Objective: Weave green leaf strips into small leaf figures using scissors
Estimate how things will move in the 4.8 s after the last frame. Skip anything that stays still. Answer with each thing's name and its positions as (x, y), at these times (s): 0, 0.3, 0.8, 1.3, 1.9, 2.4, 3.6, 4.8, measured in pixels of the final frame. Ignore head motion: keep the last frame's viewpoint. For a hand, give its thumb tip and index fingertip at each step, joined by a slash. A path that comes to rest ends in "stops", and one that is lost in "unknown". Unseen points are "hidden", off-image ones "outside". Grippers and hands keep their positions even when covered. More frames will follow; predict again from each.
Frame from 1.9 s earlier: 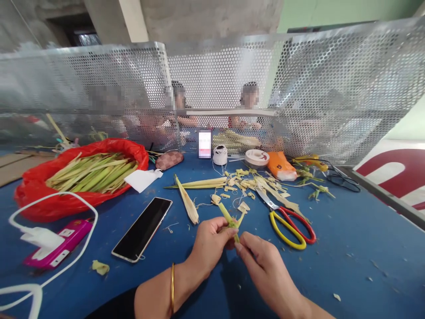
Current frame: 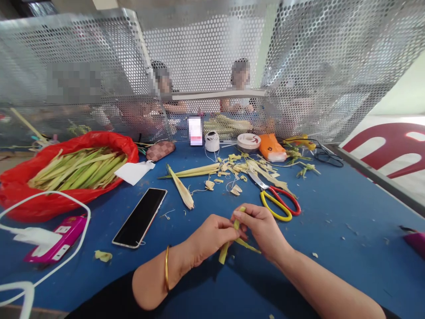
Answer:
woven green leaf cross figure: (236, 232) (234, 233) (233, 229) (233, 227) (234, 233) (237, 238) (224, 202) (229, 205)
left hand: (240, 233)/(248, 243) (239, 232)/(248, 241) (237, 228)/(245, 240) (241, 226)/(246, 232) (233, 232)/(242, 238) (237, 238)/(244, 245) (223, 198)/(230, 198) (232, 206)/(232, 203)
right hand: (232, 212)/(234, 223) (231, 221)/(228, 222) (230, 217)/(237, 225) (231, 216)/(238, 223) (230, 218)/(236, 228) (231, 219)/(237, 228) (245, 198)/(244, 199) (225, 221)/(228, 239)

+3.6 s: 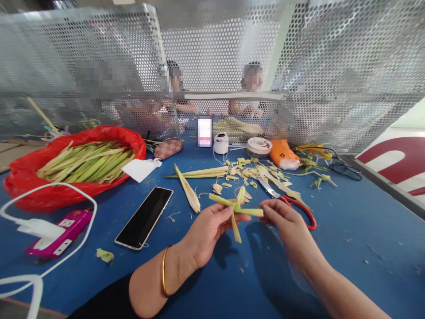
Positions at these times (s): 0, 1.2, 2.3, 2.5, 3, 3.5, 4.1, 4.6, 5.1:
woven green leaf cross figure: (236, 208) (242, 212) (236, 215) (238, 215) (242, 222) (243, 234) (247, 237) (247, 236) (247, 229)
left hand: (236, 205)/(243, 205) (246, 214)/(245, 210) (246, 219)/(245, 214) (245, 217)/(246, 217) (244, 211)/(247, 226) (256, 228)/(256, 240) (256, 237)/(254, 246) (257, 239)/(257, 247) (251, 224)/(252, 235)
right hand: (259, 207)/(257, 208) (238, 230)/(240, 251) (246, 225)/(253, 241) (245, 229)/(252, 249) (254, 210)/(250, 220) (248, 220)/(245, 227) (252, 218)/(250, 227) (252, 218)/(251, 226) (259, 205)/(254, 211)

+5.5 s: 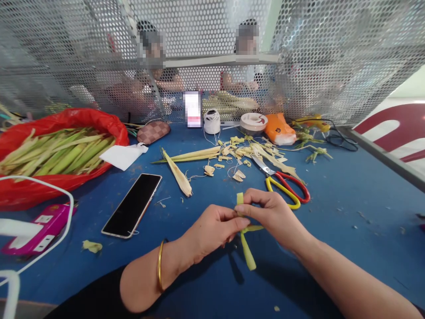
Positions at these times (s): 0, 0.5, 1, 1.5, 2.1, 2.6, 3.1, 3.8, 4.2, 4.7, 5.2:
woven green leaf cross figure: (243, 230) (245, 232) (235, 211) (232, 211) (237, 213) (229, 194) (228, 198) (227, 195) (235, 210) (235, 214) (236, 216)
left hand: (250, 219)/(238, 237) (251, 230)/(245, 244) (237, 197)/(240, 214) (243, 210)/(244, 222) (246, 208)/(248, 220) (237, 197)/(241, 195) (236, 198)/(237, 212) (226, 189)/(230, 188) (241, 204)/(243, 208) (243, 208)/(243, 210) (247, 211)/(247, 212)
right hand: (236, 206)/(244, 215) (237, 205)/(248, 216) (244, 189)/(242, 196) (238, 199)/(241, 208) (245, 187)/(242, 199) (226, 212)/(219, 216) (225, 217)/(232, 231) (231, 205)/(238, 219) (238, 198)/(241, 203) (238, 200)/(239, 205) (236, 201)/(241, 209)

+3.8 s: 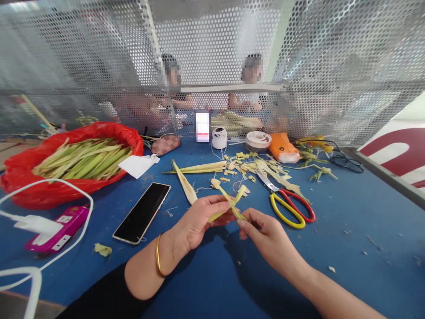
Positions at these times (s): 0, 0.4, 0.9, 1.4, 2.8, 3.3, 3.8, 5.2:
woven green leaf cross figure: (234, 207) (241, 222) (241, 226) (242, 228) (235, 211) (234, 210) (232, 204) (236, 234)
wide pale husk strip: (280, 180) (280, 180) (280, 180) (280, 180) (280, 180) (280, 180) (280, 180) (227, 190)
left hand: (232, 201)/(236, 201) (247, 218)/(249, 222) (248, 221)/(248, 224) (252, 224)/(252, 226) (237, 207)/(240, 203) (237, 213)/(237, 204) (234, 206)/(235, 203) (238, 185)/(239, 191)
right hand: (237, 217)/(243, 232) (244, 211)/(247, 216) (243, 213)/(245, 218) (242, 214)/(246, 222) (246, 208)/(239, 202) (245, 213)/(244, 223) (239, 213)/(238, 226) (252, 209)/(256, 222)

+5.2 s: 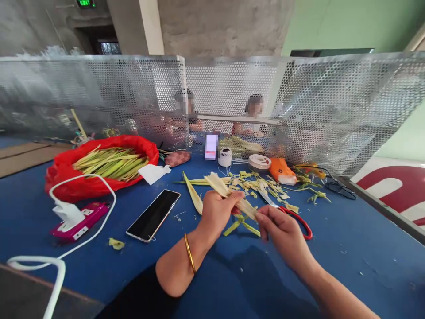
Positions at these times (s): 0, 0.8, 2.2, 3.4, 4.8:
wide pale husk strip: (234, 197) (238, 197) (247, 218) (245, 256) (269, 195)
left hand: (243, 192)/(243, 198) (236, 185)/(235, 188) (248, 195)/(245, 198) (267, 223)/(255, 217) (235, 188)/(230, 194)
right hand: (254, 213)/(258, 226) (261, 206)/(263, 219) (251, 226)/(252, 236) (261, 210)/(262, 218) (302, 187)/(299, 191)

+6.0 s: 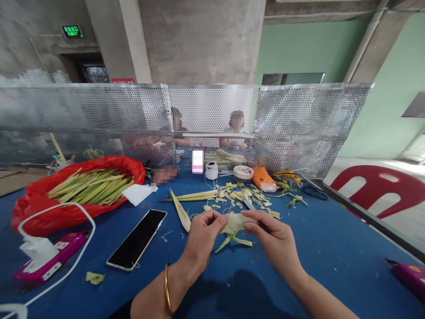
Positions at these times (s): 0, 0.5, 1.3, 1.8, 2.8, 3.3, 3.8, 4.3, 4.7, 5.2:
wide pale husk strip: (236, 222) (236, 223) (237, 225) (236, 224) (240, 284) (251, 270) (261, 273) (261, 279) (246, 246) (223, 193)
scissors with red and yellow handles: hidden hidden hidden hidden (261, 222) (301, 252) (336, 290) (325, 276) (294, 241) (315, 253)
left hand: (231, 214)/(223, 230) (231, 215)/(224, 227) (234, 221)/(235, 223) (230, 216)/(231, 223) (261, 252)/(256, 260) (267, 232)/(263, 240) (278, 228)/(273, 236) (284, 235)/(277, 243) (263, 215)/(257, 214) (225, 199)/(223, 205)
right hand: (245, 223)/(242, 216) (245, 223)/(244, 215) (244, 221)/(244, 221) (247, 220)/(250, 224) (274, 235)/(267, 219) (293, 261)/(285, 235) (329, 307)/(302, 262) (309, 277)/(298, 266) (296, 241)/(292, 235) (231, 177)/(232, 184)

